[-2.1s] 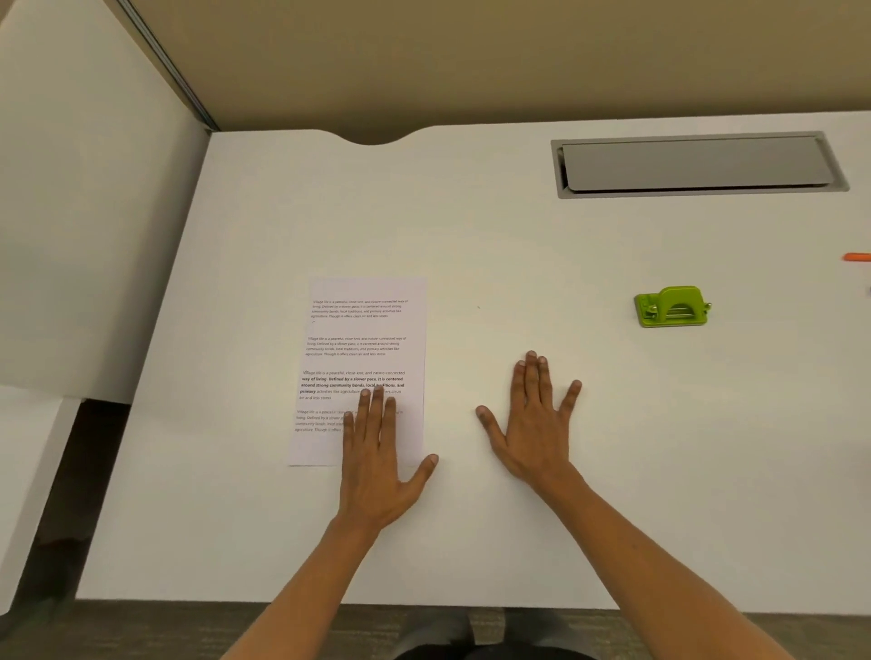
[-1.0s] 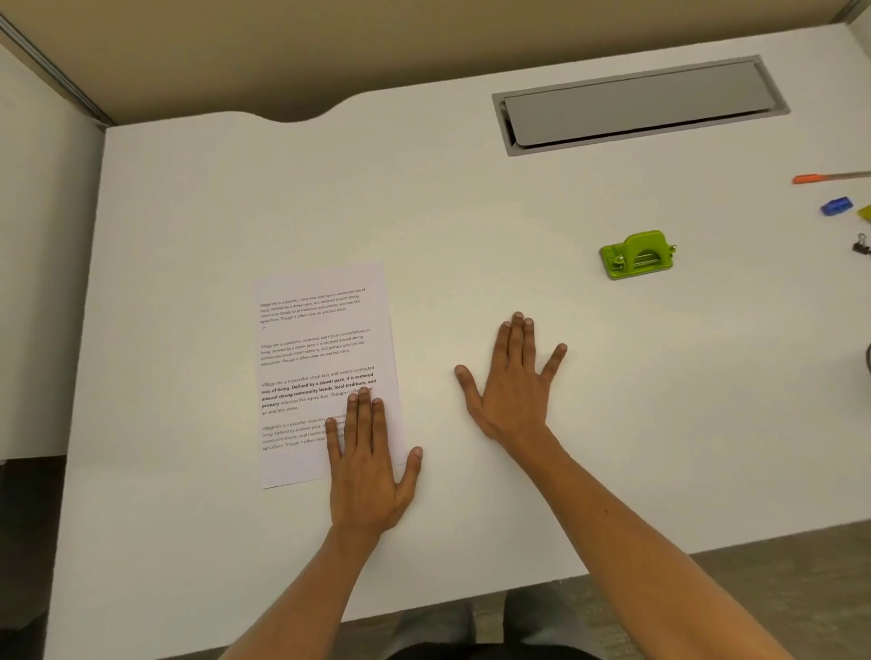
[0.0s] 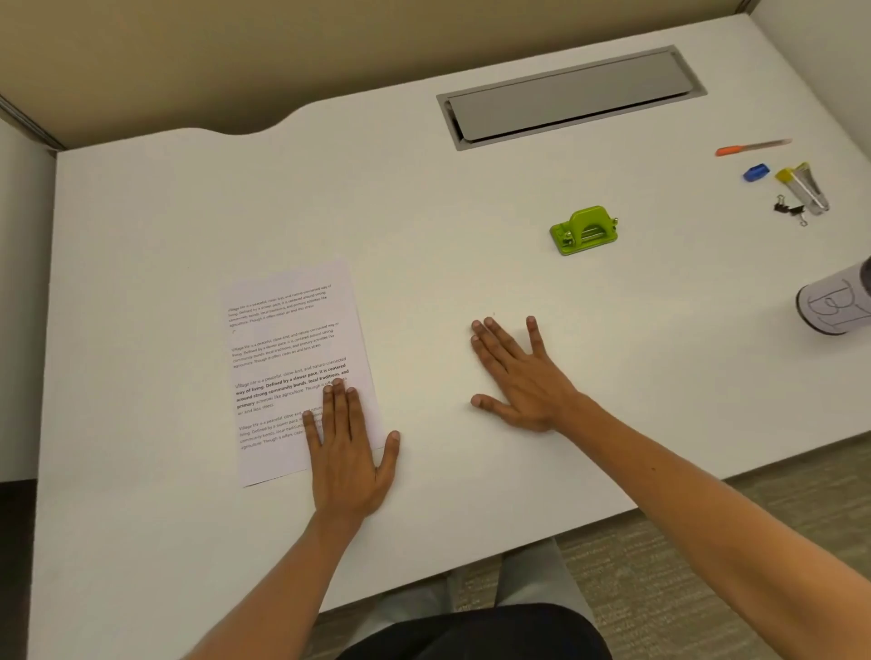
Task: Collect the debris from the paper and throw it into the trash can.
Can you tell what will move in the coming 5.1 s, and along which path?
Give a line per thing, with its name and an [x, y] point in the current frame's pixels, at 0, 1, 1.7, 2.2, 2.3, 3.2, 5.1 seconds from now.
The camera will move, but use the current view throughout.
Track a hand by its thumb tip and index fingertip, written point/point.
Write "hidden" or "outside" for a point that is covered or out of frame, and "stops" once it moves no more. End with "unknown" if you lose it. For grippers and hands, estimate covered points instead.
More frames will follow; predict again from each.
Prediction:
small white paper punch scraps: [503, 356] [503, 356] [503, 356] [503, 356] [503, 356] hidden [463, 430]
left hand: [389, 432]/[347, 390] [473, 395]/[467, 388] [496, 394]/[508, 397] [468, 389]/[483, 396] [459, 381]/[486, 393] [434, 376]/[488, 396] [405, 386]/[480, 355]
right hand: [474, 394]/[478, 336] [536, 309]/[519, 283] [530, 363]/[525, 310] [518, 337]/[511, 304] [526, 326]/[501, 300] [500, 368]/[493, 328] [552, 350]/[555, 334]

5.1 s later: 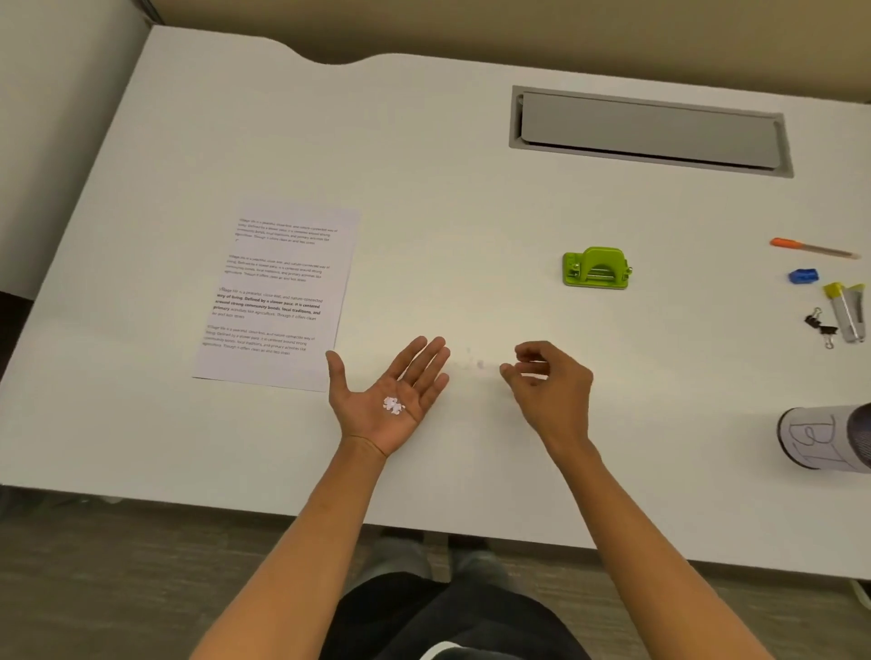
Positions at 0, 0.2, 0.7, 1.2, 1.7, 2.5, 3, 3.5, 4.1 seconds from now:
small white paper punch scraps: [393, 406] [382, 407] [376, 403] [386, 402] [402, 397] [421, 393] [375, 387] [377, 398] [395, 382]
left hand: [351, 344]/[436, 344] [335, 349]/[421, 345] [324, 345]/[419, 341] [333, 343]/[429, 340] [350, 336]/[446, 339] [391, 327]/[466, 335] [347, 328]/[407, 325] [338, 337]/[416, 337] [346, 320]/[440, 320]
right hand: [503, 367]/[512, 352] [488, 380]/[493, 367] [464, 365]/[465, 331] [494, 382]/[480, 378] [498, 356]/[512, 356] [454, 366]/[456, 355] [491, 369]/[490, 361] [474, 378]/[482, 358] [480, 363]/[485, 368]

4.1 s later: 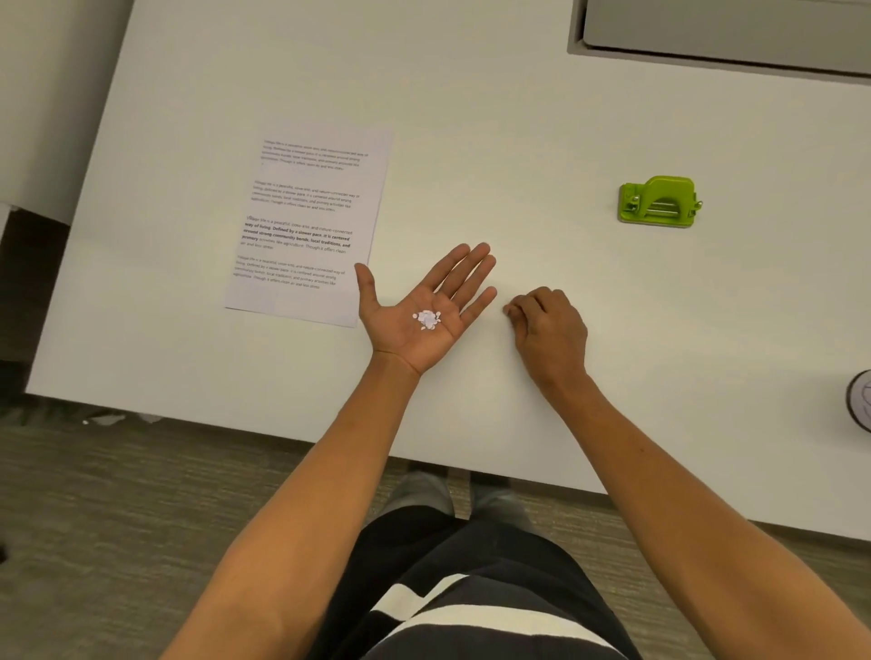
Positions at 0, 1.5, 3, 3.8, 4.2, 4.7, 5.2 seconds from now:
small white paper punch scraps: [427, 320] [445, 286] [441, 320] [778, 377] outside outside outside
left hand: [378, 251]/[478, 255] [386, 216]/[492, 216] [447, 265]/[498, 272] [813, 291]/outside outside outside outside
right hand: [517, 305]/[523, 311] [524, 234]/[523, 222] [499, 291]/[482, 286] outside outside outside outside

